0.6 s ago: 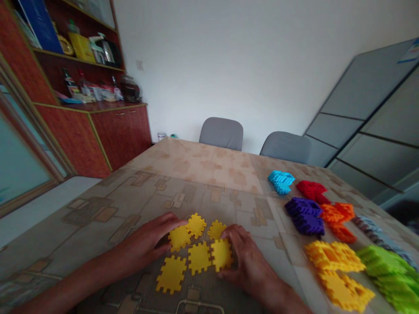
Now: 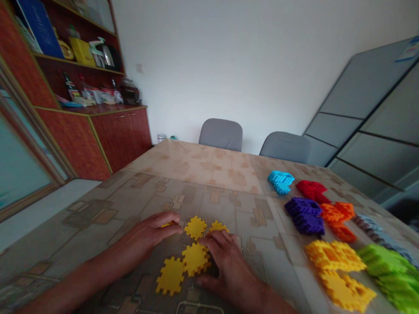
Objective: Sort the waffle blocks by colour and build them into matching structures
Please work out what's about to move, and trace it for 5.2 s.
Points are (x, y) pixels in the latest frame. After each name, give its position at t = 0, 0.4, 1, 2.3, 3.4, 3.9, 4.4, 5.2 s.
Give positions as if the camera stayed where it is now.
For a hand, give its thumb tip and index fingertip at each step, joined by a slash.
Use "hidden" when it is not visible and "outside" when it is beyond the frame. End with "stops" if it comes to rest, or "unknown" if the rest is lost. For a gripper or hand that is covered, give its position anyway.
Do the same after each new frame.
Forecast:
yellow square waffle block: (218, 229) (218, 229) (218, 229) (230, 225) (207, 251) (199, 256) (199, 257) hidden
yellow square waffle block: (168, 225) (171, 236) (166, 243) (165, 235) (173, 267) (174, 265) (185, 261) (199, 255)
left hand: (173, 239)/(185, 238) (175, 234)/(181, 242) (161, 257)/(179, 225) (160, 247)/(180, 221) unknown
right hand: (194, 287)/(195, 248) (194, 282)/(196, 250) (195, 282)/(199, 248) (235, 228)/(226, 214) (208, 271)/(202, 240) (196, 290)/(194, 233) (218, 241)/(212, 222) (224, 236)/(210, 225)

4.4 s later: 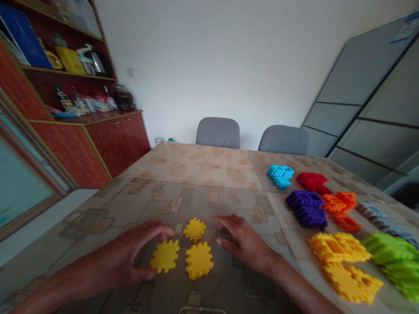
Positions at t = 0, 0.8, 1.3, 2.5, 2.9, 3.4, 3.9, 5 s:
yellow square waffle block: (194, 229) (194, 229) (202, 232) (228, 238) (209, 253) (210, 254) (210, 255) (288, 275)
yellow square waffle block: (184, 265) (199, 258) (198, 263) (208, 254) hidden hidden hidden hidden
right hand: (218, 242)/(211, 222) (224, 236)/(210, 226) (207, 246)/(194, 230) (232, 253)/(223, 214) (225, 273)/(214, 229) (228, 265)/(209, 237) (223, 289)/(214, 224) (304, 308)/(284, 243)

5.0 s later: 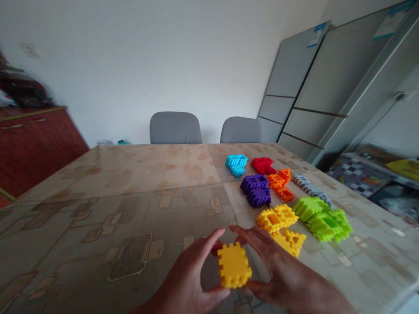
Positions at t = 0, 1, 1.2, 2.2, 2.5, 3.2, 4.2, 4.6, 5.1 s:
yellow square waffle block: (234, 263) (289, 246) (288, 245) (286, 243) (285, 243) (283, 241) (305, 240) (315, 241) (307, 234)
left hand: (213, 287)/(222, 232) (277, 271)/(279, 226) (279, 268)/(281, 225) (271, 256)/(279, 259) (268, 253)/(275, 257) (263, 249)/(271, 254) (256, 250)/(267, 251) (252, 249)/(263, 252) (260, 241)/(270, 244)
right hand: (247, 289)/(231, 231) (302, 257)/(297, 241) (302, 257)/(297, 242) (299, 257)/(298, 246) (299, 257)/(298, 250) (300, 257)/(300, 254) (303, 252)/(300, 240) (328, 251)/(325, 239) (306, 252)/(298, 239)

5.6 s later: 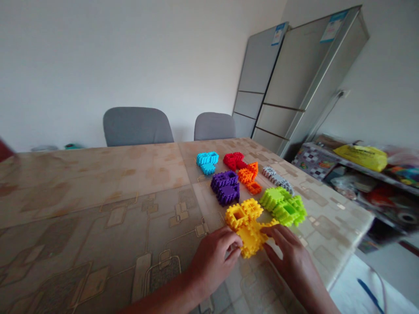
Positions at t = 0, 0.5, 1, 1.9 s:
yellow square waffle block: (269, 225) (276, 233) (273, 230) (271, 230)
left hand: (233, 251)/(242, 251) (232, 251)/(241, 253) (235, 255)/(240, 255) (241, 255)/(244, 257)
right hand: (267, 241)/(261, 234) (275, 236)/(268, 229) (270, 249)/(261, 242) (265, 253)/(257, 246)

